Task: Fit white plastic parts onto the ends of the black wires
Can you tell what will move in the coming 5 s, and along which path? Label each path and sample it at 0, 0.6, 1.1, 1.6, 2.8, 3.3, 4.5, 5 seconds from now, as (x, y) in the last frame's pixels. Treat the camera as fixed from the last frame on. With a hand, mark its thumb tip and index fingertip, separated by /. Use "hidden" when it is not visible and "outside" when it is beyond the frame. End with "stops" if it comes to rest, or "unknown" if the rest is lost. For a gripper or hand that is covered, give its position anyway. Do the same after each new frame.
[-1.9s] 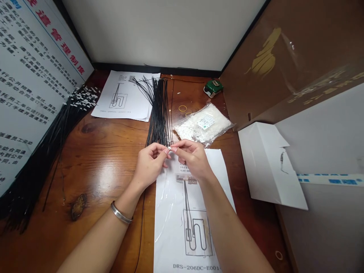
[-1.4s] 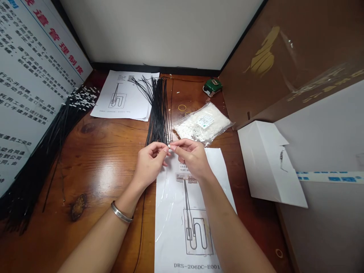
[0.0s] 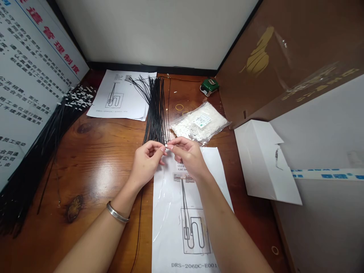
thin black wire: (140, 211) (140, 211) (141, 211) (142, 211) (141, 211) (142, 211) (160, 160) (99, 187)
left hand: (167, 147)/(165, 150) (168, 147)/(166, 151) (168, 148)/(166, 152) (168, 149)/(165, 151) (167, 148)/(165, 150) (166, 148)/(166, 151) (171, 154)/(173, 152) (132, 132)/(134, 127)
right hand: (167, 146)/(169, 147) (167, 147)/(170, 148) (167, 148)/(169, 149) (166, 149)/(168, 149) (167, 148)/(168, 148) (167, 149)/(168, 149) (202, 128)/(203, 131) (197, 138)/(192, 135)

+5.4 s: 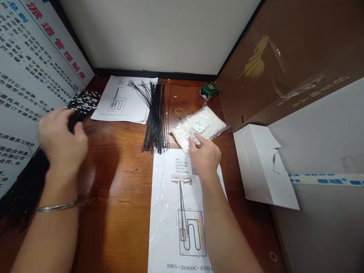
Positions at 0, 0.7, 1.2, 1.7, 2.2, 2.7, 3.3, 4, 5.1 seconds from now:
thin black wire: hidden hidden (154, 121) (156, 126) (157, 132) (161, 134) (161, 138) (153, 151) (162, 165)
small white plastic connector: hidden hidden (185, 136) (170, 140) (163, 144) (168, 141) (170, 139) hidden (166, 147)
left hand: (86, 125)/(80, 111) (158, 148)/(156, 149) (153, 147)/(154, 151) (163, 152)/(160, 161) (165, 153)/(167, 161) (167, 156)/(166, 164) (161, 147)/(163, 162) (156, 141)/(154, 149) (154, 142)/(156, 156)
right hand: (193, 141)/(194, 134) (194, 141)/(191, 139) (186, 137)/(184, 136) (169, 139)/(171, 141) (161, 143)/(163, 145) (168, 139)/(170, 141) (170, 137)/(172, 140) (156, 168)/(158, 169) (165, 147)/(167, 149)

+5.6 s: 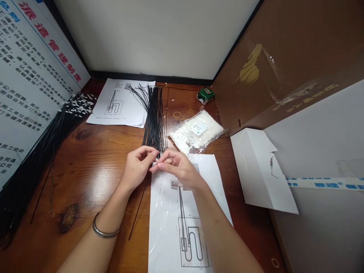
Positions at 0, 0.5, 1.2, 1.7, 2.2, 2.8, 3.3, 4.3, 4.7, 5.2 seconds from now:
thin black wire: (148, 173) (151, 182) (132, 210) (136, 209) (132, 212) (129, 214) (126, 214) (128, 212) stops
small white plastic connector: (158, 164) (173, 147) (169, 152) (166, 152) (164, 151) stops
left hand: (158, 152)/(157, 155) (163, 159)/(161, 166) (159, 154)/(160, 159) (163, 157)/(160, 165) (162, 154)/(162, 160) (162, 154)/(162, 159) (161, 153)/(161, 158) (160, 154)/(161, 158) (162, 154)/(162, 157) (162, 153)/(164, 154)
right hand: (159, 162)/(162, 163) (173, 147)/(174, 149) (166, 152)/(169, 153) (166, 149)/(168, 151) (166, 149)/(166, 147) (162, 151)/(161, 152) (162, 153)/(162, 152) (166, 151)/(161, 148) (165, 149)/(167, 148) (163, 152)/(162, 150)

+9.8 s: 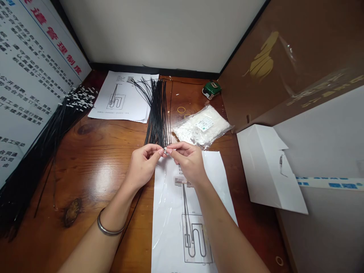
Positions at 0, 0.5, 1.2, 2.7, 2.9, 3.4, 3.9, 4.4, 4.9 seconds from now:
thin black wire: (134, 210) (135, 210) (136, 211) (137, 182) hidden hidden hidden hidden hidden
small white plastic connector: (166, 150) (165, 150) (165, 149) (166, 108) hidden hidden hidden hidden hidden
small white plastic connector: hidden hidden hidden hidden hidden hidden hidden (196, 134) (171, 141)
left hand: (164, 150)/(165, 154) (164, 150)/(165, 154) (164, 149)/(165, 152) (152, 144)/(152, 136) (108, 132)/(111, 125) (147, 140)/(149, 137) (156, 143)/(156, 146) (158, 144)/(157, 148) (163, 145)/(161, 153)
right hand: (167, 150)/(167, 150) (165, 150)/(167, 151) (165, 149)/(165, 150) (198, 141)/(197, 137) (198, 141)/(196, 140) (197, 139)/(197, 140) (198, 137)/(197, 138) (196, 136)/(194, 136) (171, 141)/(172, 143)

